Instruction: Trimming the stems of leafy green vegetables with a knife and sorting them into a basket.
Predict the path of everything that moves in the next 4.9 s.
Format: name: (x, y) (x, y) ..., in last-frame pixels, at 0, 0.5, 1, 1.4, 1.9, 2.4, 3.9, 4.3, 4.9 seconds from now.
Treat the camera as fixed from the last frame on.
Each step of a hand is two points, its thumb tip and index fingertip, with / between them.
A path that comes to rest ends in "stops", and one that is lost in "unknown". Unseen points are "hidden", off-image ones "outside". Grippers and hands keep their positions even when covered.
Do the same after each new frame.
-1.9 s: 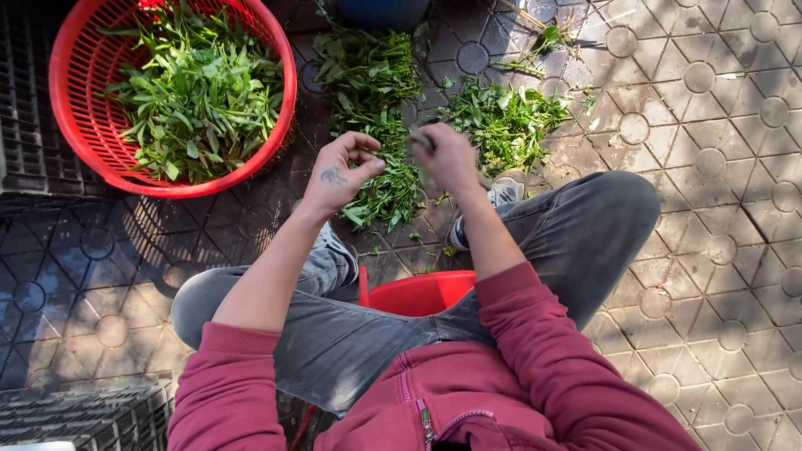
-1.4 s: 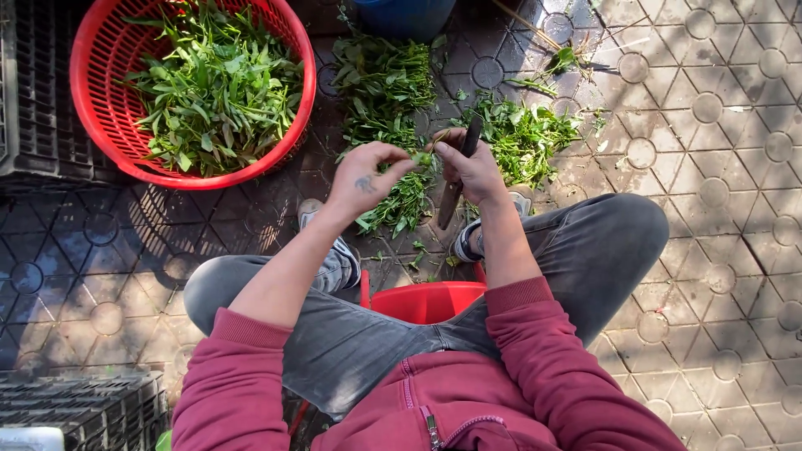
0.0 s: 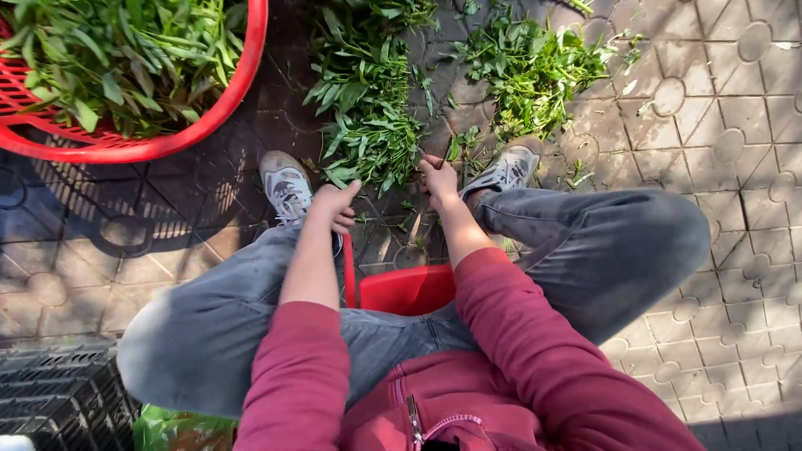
dark-handled knife: (420, 208) (433, 100) (448, 161) (445, 169) (430, 163) (401, 177) (465, 163) (444, 153) (469, 141)
left hand: (362, 180)/(343, 196) (346, 60)/(341, 72) (338, 110)/(329, 128) (368, 119)/(359, 131) (279, 93)/(201, 31) (267, 96)/(204, 28) (210, 93)/(116, 34) (279, 181)/(239, 121) (316, 189)/(294, 120)
right hand: (421, 161)/(425, 158) (403, 89)/(408, 87) (425, 129)/(424, 127) (473, 84)/(417, 124) (461, 64)/(443, 88) (380, 150)/(385, 145) (503, 116)/(480, 120) (448, 132)/(448, 127) (470, 106)/(471, 98)

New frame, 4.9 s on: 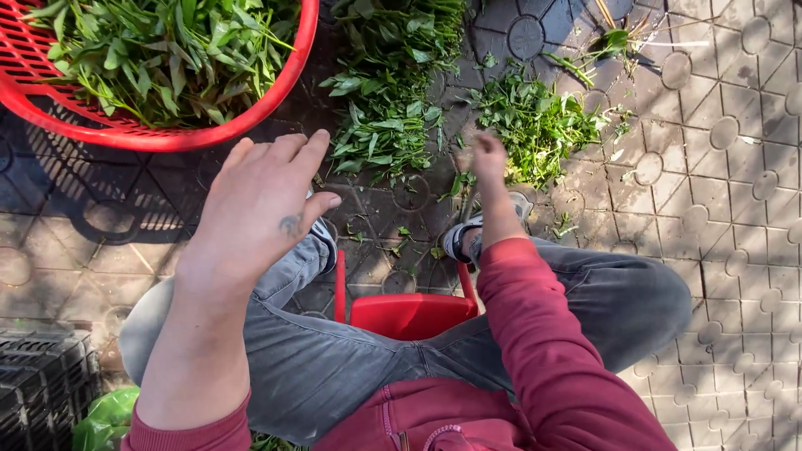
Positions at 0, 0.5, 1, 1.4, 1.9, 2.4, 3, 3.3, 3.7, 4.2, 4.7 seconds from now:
dark-handled knife: (467, 175) (451, 185) (479, 188) (433, 164) (453, 183) (457, 189) (483, 187) (457, 179) (431, 193) (405, 190) (436, 191)
leafy green sprig: hidden hidden hidden (398, 151) (385, 166) (407, 157) (414, 169) (404, 168) (403, 178) hidden hidden
leafy green sprig: hidden hidden hidden hidden hidden hidden hidden hidden hidden (382, 146) (380, 170)
left hand: (333, 200)/(324, 132) (368, 150)/(367, 143) (347, 183)/(346, 136) (362, 210)/(360, 158) (370, 165)/(358, 161) (386, 154)/(385, 153) (411, 181)/(409, 181) (384, 174)/(383, 178) (391, 191)/(381, 196) (274, 126)/(231, 83) (360, 152)/(353, 142)
right hand: (474, 144)/(475, 137) (421, 157)/(427, 155) (488, 144)/(499, 148) (421, 165)/(426, 164) (438, 141)/(438, 150) (502, 134)/(449, 136) (568, 147)/(530, 154) (510, 127)/(452, 118) (471, 117)/(453, 113) (402, 158)/(403, 147) (415, 154)/(425, 147)

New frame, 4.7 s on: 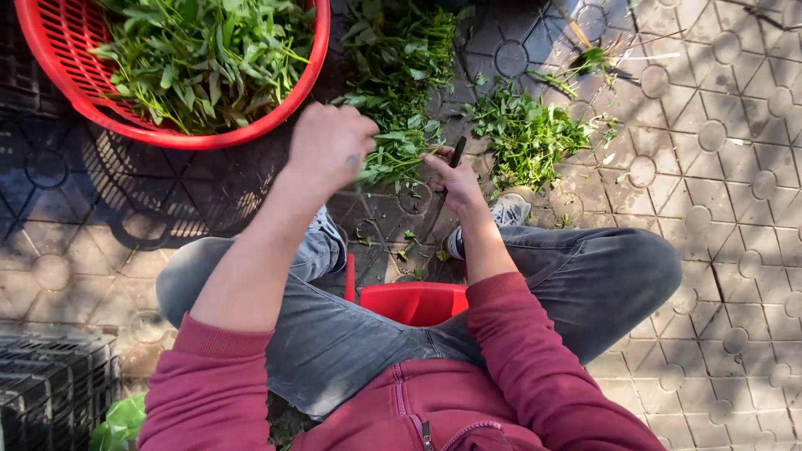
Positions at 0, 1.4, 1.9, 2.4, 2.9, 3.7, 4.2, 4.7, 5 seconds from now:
dark-handled knife: (444, 188) (428, 163) (451, 217) (431, 172) (444, 178) (439, 207) (432, 176) (436, 174) (430, 172)
leafy green sprig: (391, 160) (395, 160) (212, 36) hidden hidden hidden hidden hidden hidden
left hand: (373, 146)/(367, 138) (403, 134)/(405, 132) (226, 51)/outside (340, 130)/(329, 81) (399, 156)/(394, 133) (262, 66)/outside (340, 129)/(326, 78) (360, 155)/(354, 106) (365, 151)/(357, 105)
right hand: (422, 155)/(431, 149) (399, 155)/(399, 141) (476, 172)/(474, 177) (418, 154)/(423, 158) (431, 135)/(431, 144) (458, 159)/(454, 166) (419, 161)/(421, 163) (432, 168)/(433, 155) (421, 173)/(426, 160)

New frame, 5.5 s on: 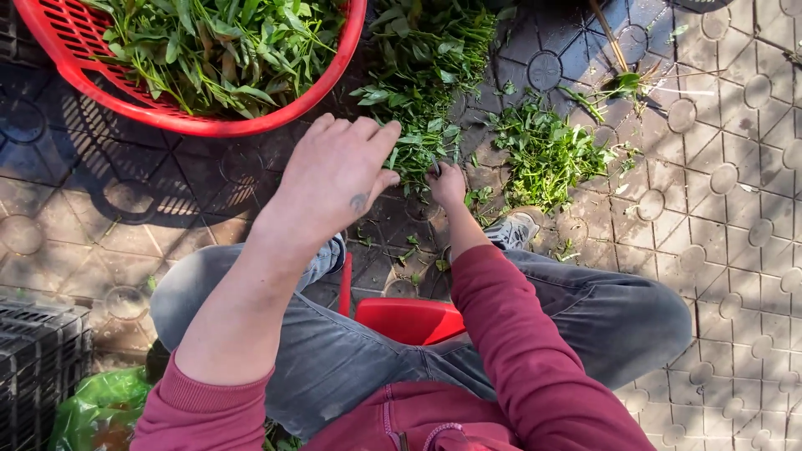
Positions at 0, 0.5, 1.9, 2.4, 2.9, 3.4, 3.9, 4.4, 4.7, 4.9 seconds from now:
dark-handled knife: (436, 175) (472, 174) (459, 227) (458, 217) (449, 199) (459, 214) (445, 144) (451, 209) (463, 204) (443, 175)
leafy green sprig: (414, 157) (413, 173) (429, 197) (331, 123) (396, 162) outside hidden hidden hidden hidden
leafy green sprig: hidden hidden hidden hidden hidden hidden (426, 123) (405, 160) stops
left hand: (393, 176)/(397, 127) (392, 154)/(386, 144) (436, 183)/(434, 183) (349, 102)/(355, 98) (408, 131)/(406, 137) (238, 30)/outside (357, 167)/(353, 105) (373, 163)/(375, 104) (360, 176)/(358, 113) (369, 180)/(368, 117)
right hand: (425, 175)/(430, 171) (454, 162)/(452, 161) (465, 161)/(464, 149) (499, 170)/(491, 178) (414, 192)/(414, 190) (500, 179)/(495, 186) (442, 140)/(445, 129) (429, 184)/(432, 164) (453, 177)/(452, 174) (435, 174)/(438, 165)

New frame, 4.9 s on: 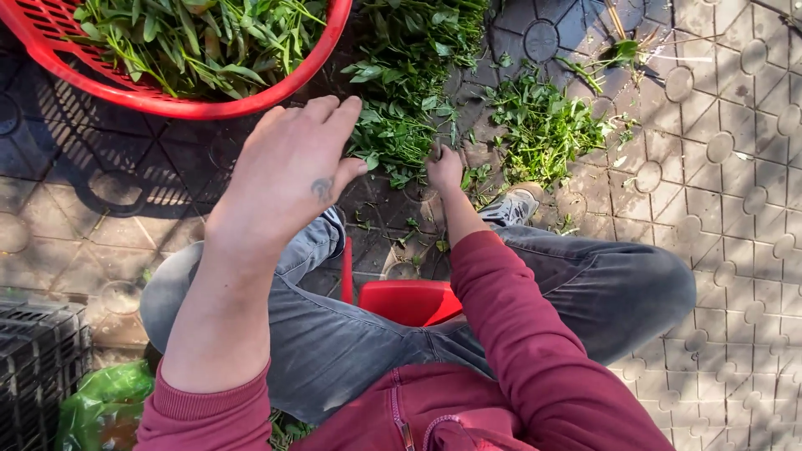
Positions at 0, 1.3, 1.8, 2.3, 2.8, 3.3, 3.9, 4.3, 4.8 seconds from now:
dark-handled knife: (436, 157) (455, 192) (436, 196) (438, 214) (434, 203) (431, 190) (435, 213) (477, 180) (422, 188)
leafy green sprig: (401, 144) (462, 316) (492, 301) (504, 289) hidden hidden hidden hidden hidden
leafy green sprig: hidden hidden hidden hidden hidden (384, 150) (401, 145) hidden hidden
left hand: (362, 166)/(357, 99) (416, 161)/(409, 159) (427, 135)/(426, 136) (411, 163)/(397, 167) (240, 29)/(200, 7) (369, 100)/(352, 104) (387, 127)/(380, 141) (357, 61)/(340, 117) (350, 115)/(336, 65)
right hand: (428, 156)/(430, 147) (438, 151)/(440, 147) (409, 163)/(415, 163) (431, 149)/(426, 136) (391, 204)/(386, 200) (404, 168)/(393, 162) (434, 143)/(429, 125) (554, 131)/(524, 123) (424, 197)/(419, 195)

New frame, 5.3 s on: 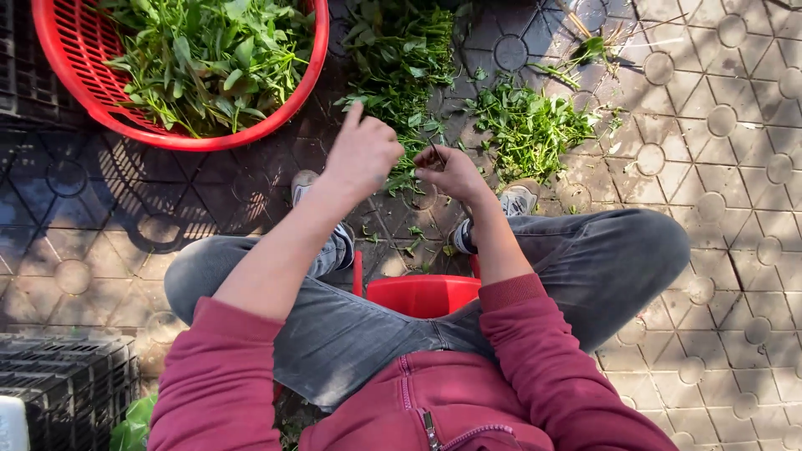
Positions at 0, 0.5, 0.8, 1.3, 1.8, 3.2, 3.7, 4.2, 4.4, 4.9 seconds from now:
dark-handled knife: (435, 163) (442, 200) (471, 176) (463, 169) (478, 189) (443, 190) (454, 196) (429, 186) (436, 194) (459, 168)
leafy green sprig: (406, 165) (406, 154) (419, 164) (424, 137) hidden hidden hidden hidden hidden hidden
leafy green sprig: hidden hidden hidden hidden hidden hidden hidden (404, 181) (397, 173) (404, 141)
left hand: (399, 158)/(393, 156) (397, 149)/(391, 146) (427, 149)/(423, 147) (410, 129)/(408, 125) (380, 219)/(375, 189) (391, 134)/(383, 135) (315, 81)/(284, 56) (328, 114)/(307, 66) (344, 112)/(329, 69) (381, 142)/(377, 135)
right hand: (415, 176)/(412, 165) (423, 143)/(425, 132) (520, 117)/(504, 127) (439, 138)/(446, 128) (510, 148)/(527, 142) (451, 125)/(422, 133) (484, 140)/(477, 155) (423, 187)/(428, 183) (416, 168)/(417, 170) (445, 126)/(440, 133)

